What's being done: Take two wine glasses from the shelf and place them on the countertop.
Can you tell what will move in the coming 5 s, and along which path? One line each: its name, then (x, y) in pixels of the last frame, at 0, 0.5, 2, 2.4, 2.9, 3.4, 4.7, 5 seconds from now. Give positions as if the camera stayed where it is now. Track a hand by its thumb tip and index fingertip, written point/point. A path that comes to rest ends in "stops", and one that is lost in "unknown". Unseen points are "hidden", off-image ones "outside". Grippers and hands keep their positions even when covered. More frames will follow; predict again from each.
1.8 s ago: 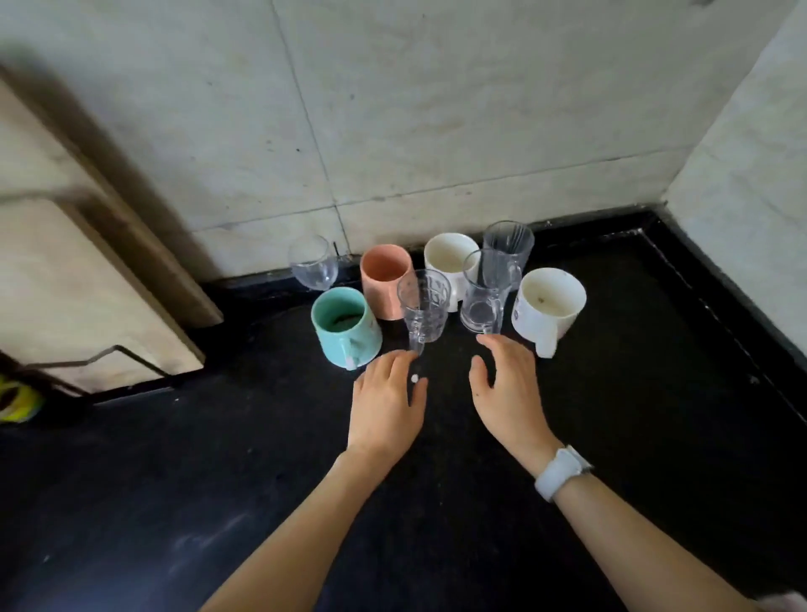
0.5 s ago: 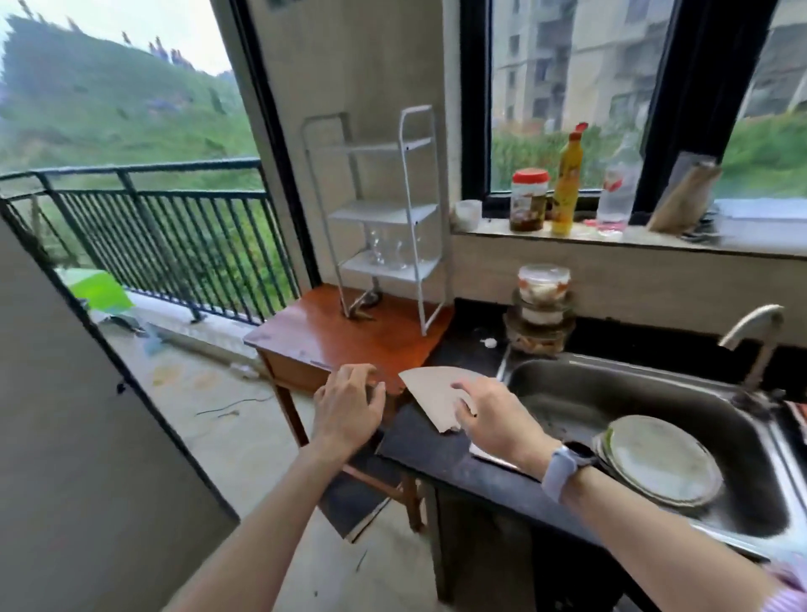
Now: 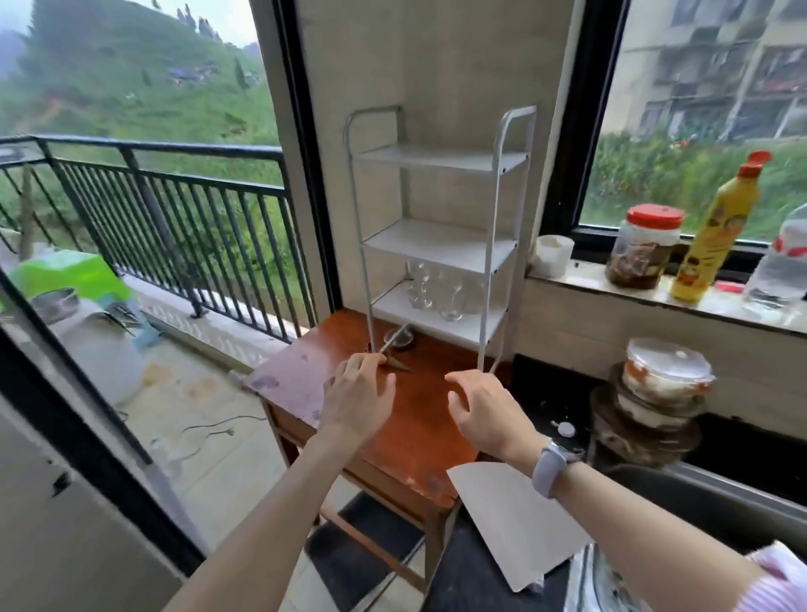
clear wine glass: (421, 285) (421, 285) (628, 490) hidden hidden hidden hidden hidden
clear wine glass: (454, 295) (454, 295) (689, 553) hidden hidden hidden hidden hidden
left hand: (391, 373)/(385, 357) (401, 305)/(395, 292) (613, 504)/(595, 512) unknown
right hand: (451, 392)/(447, 372) (432, 314)/(442, 305) (640, 551)/(627, 559) unknown

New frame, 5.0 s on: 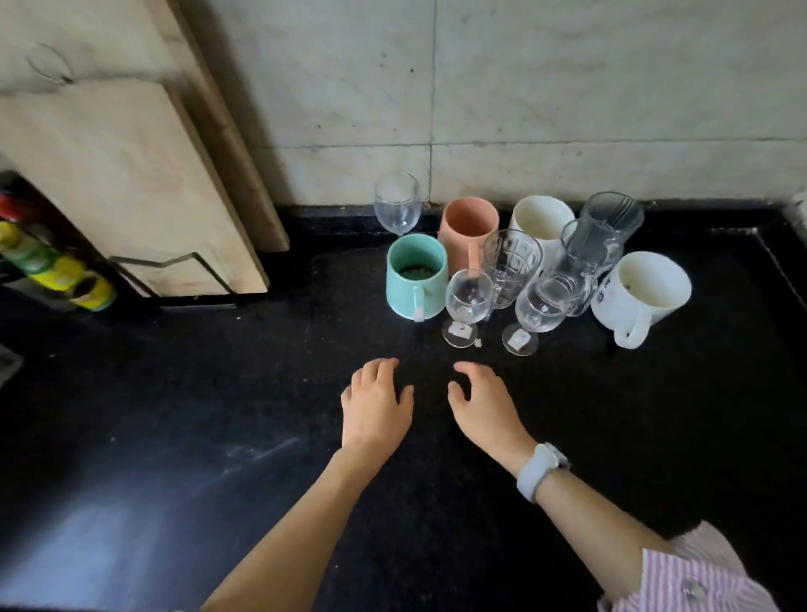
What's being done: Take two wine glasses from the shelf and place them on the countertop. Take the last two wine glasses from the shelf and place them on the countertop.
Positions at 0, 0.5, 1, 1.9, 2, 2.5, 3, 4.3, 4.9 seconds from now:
left hand: (410, 381)/(397, 356) outside unknown
right hand: (455, 377)/(460, 358) outside unknown

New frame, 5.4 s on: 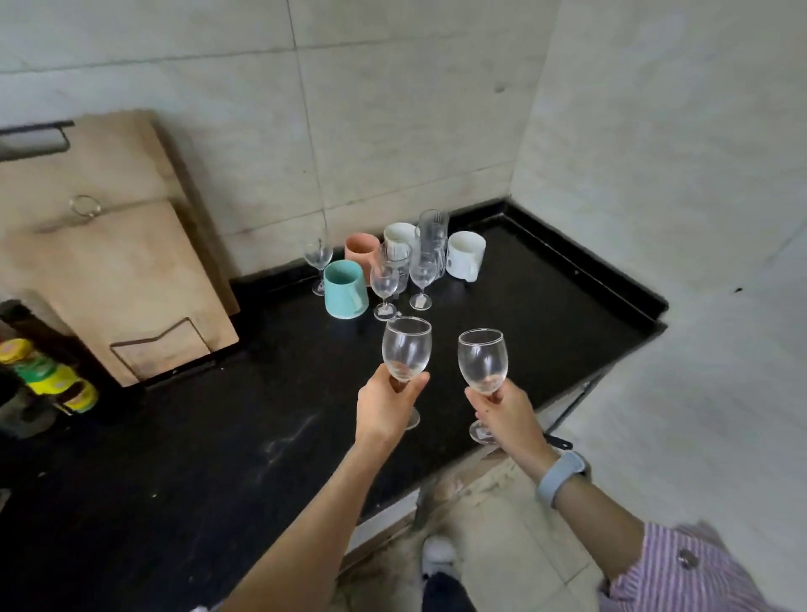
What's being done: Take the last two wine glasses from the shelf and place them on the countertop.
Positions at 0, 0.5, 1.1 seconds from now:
clear wine glass: (406, 361) (457, 284) (457, 267)
clear wine glass: (483, 374) (497, 292) (497, 271)
left hand: (425, 370)/(413, 377) (468, 296)/(459, 299) (466, 275)/(455, 279)
right hand: (466, 387)/(472, 397) (485, 298)/(488, 300) (483, 275)/(486, 278)

